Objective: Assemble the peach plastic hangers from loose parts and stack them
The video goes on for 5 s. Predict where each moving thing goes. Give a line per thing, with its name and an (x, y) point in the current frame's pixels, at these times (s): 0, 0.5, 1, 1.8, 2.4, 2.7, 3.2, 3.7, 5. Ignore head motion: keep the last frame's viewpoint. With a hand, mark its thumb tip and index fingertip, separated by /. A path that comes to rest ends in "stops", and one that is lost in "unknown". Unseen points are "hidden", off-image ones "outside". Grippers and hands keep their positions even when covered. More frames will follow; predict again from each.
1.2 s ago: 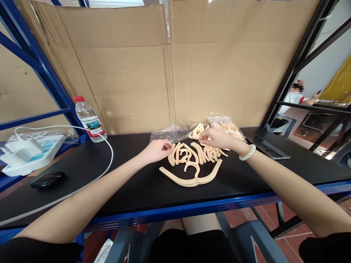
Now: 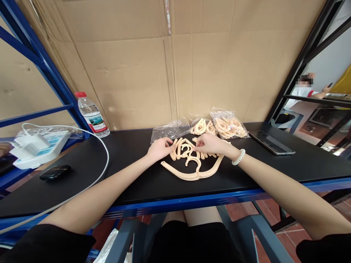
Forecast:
peach plastic hanger hook: (186, 147) (186, 147) (186, 148) (186, 144) (186, 139) (187, 138) (193, 133) (198, 135) (199, 130)
left hand: (175, 146)/(173, 145) (177, 148)/(178, 146) (186, 156)/(188, 153) (183, 144)/(183, 145) (175, 138)/(175, 134) (184, 143)/(182, 138) (186, 147)/(185, 141) (182, 156)/(181, 151) (175, 140)/(175, 141)
right hand: (194, 149)/(200, 150) (193, 145)/(197, 147) (192, 148)/(202, 150) (191, 141)/(199, 146) (189, 134)/(193, 146) (188, 134)/(190, 144) (186, 146)/(190, 146) (193, 146)/(194, 144) (194, 139)/(196, 140)

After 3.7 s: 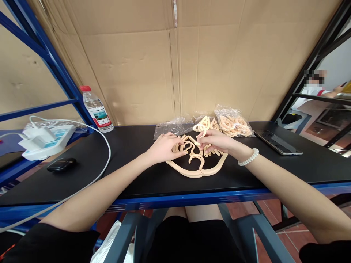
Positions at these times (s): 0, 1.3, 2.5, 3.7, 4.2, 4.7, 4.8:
peach plastic hanger hook: (202, 132) (203, 128) (201, 124) (199, 134) stops
peach plastic hanger arm: hidden (180, 139) (178, 131) (170, 138) (170, 139) (171, 143) (171, 141)
left hand: (185, 153)/(184, 148) (179, 136)/(178, 137) (184, 133)/(184, 131) (191, 148)/(183, 144) (192, 148)/(185, 145) (195, 151)/(185, 149) (195, 151)/(185, 149)
right hand: (196, 144)/(198, 141) (197, 137)/(200, 137) (192, 137)/(195, 136) (194, 145)/(194, 142) (193, 146)/(193, 145) stops

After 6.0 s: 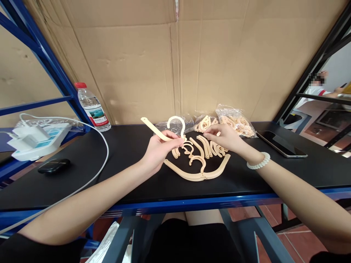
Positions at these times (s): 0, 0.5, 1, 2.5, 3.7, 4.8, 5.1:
peach plastic hanger hook: (177, 123) (179, 124) (183, 126) (183, 138) (186, 144) (186, 135) (185, 134)
peach plastic hanger arm: (159, 134) (162, 133) (165, 137) (170, 142) (173, 144) (171, 139) (170, 137)
peach plastic hanger arm: (205, 145) (198, 146) (205, 130) stops
left hand: (186, 140)/(179, 141) (187, 141)/(180, 141) (190, 145)/(182, 144) (195, 153)/(191, 150) (195, 155)/(194, 152) (193, 150)/(190, 148) (194, 149)/(189, 147)
right hand: (203, 135)/(204, 138) (200, 148)/(207, 152) (203, 132)/(212, 136) (195, 149)/(193, 142) (193, 153)/(194, 147) (190, 149)/(193, 143) (190, 149)/(193, 143)

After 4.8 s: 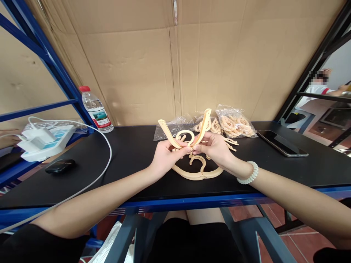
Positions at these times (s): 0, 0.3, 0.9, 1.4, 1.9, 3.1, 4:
peach plastic hanger hook: (186, 135) (185, 134) (186, 132) (194, 135) (200, 146) (198, 158) (198, 157)
peach plastic hanger arm: (171, 139) (170, 138) (171, 136) (175, 145) (179, 162) (182, 167) (182, 167)
peach plastic hanger arm: (203, 130) (203, 130) (208, 139) (211, 150) (219, 159) (218, 164) (217, 164)
left hand: (193, 150)/(189, 147) (193, 149)/(189, 147) (192, 147)/(187, 146) (179, 133)/(173, 130) (176, 161)/(174, 156) (179, 170)/(185, 165) (177, 148)/(179, 147)
right hand: (190, 149)/(193, 143) (190, 148)/(193, 143) (198, 135)/(201, 138) (220, 141)/(213, 138) (232, 156)/(223, 152) (226, 169)/(215, 165) (209, 139)/(209, 141)

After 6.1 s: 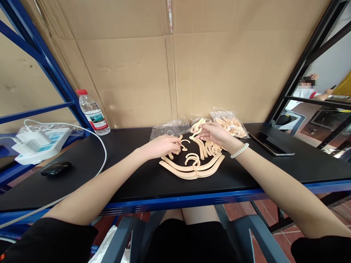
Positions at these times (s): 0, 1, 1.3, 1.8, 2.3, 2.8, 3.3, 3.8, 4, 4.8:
peach plastic hanger hook: (197, 131) (203, 126) (204, 123) (196, 123) (194, 124) (192, 125) (188, 130) (185, 133) (187, 132) (186, 129)
peach plastic hanger arm: hidden (179, 131) (179, 132) (172, 134) (169, 135) (167, 135) (169, 136) (170, 136) (169, 135) (168, 135)
right hand: (199, 126)/(200, 127) (200, 127)/(199, 122) (204, 123)/(204, 118) (195, 123)/(197, 128) (190, 131)/(193, 129) (189, 136)/(190, 134) (188, 140)/(189, 142) (186, 144)/(189, 144) (185, 142)/(189, 143) (183, 139)/(189, 141)

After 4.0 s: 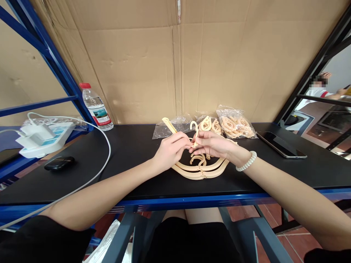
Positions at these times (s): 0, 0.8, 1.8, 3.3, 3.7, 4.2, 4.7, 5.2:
peach plastic hanger hook: (195, 129) (194, 127) (194, 126) (187, 121) (183, 119) (182, 122) (188, 122) (200, 128)
peach plastic hanger arm: (175, 132) (174, 132) (172, 135) (169, 133) (166, 132) (167, 133) stops
peach plastic hanger arm: hidden hidden hidden (203, 140) (199, 135) (205, 130) (206, 127) (207, 124)
left hand: (188, 144)/(193, 147) (188, 141)/(193, 145) (195, 142)/(188, 141) (188, 135)/(184, 135) (186, 133)/(184, 133) (188, 135)/(185, 135) (190, 138)/(188, 136) (190, 138)/(187, 138)
right hand: (192, 141)/(196, 142) (190, 137)/(195, 139) (192, 138)/(193, 138) (208, 141)/(210, 144) (201, 131)/(204, 133) (202, 131)/(204, 131) (207, 118)/(207, 122) (198, 135)/(196, 131)

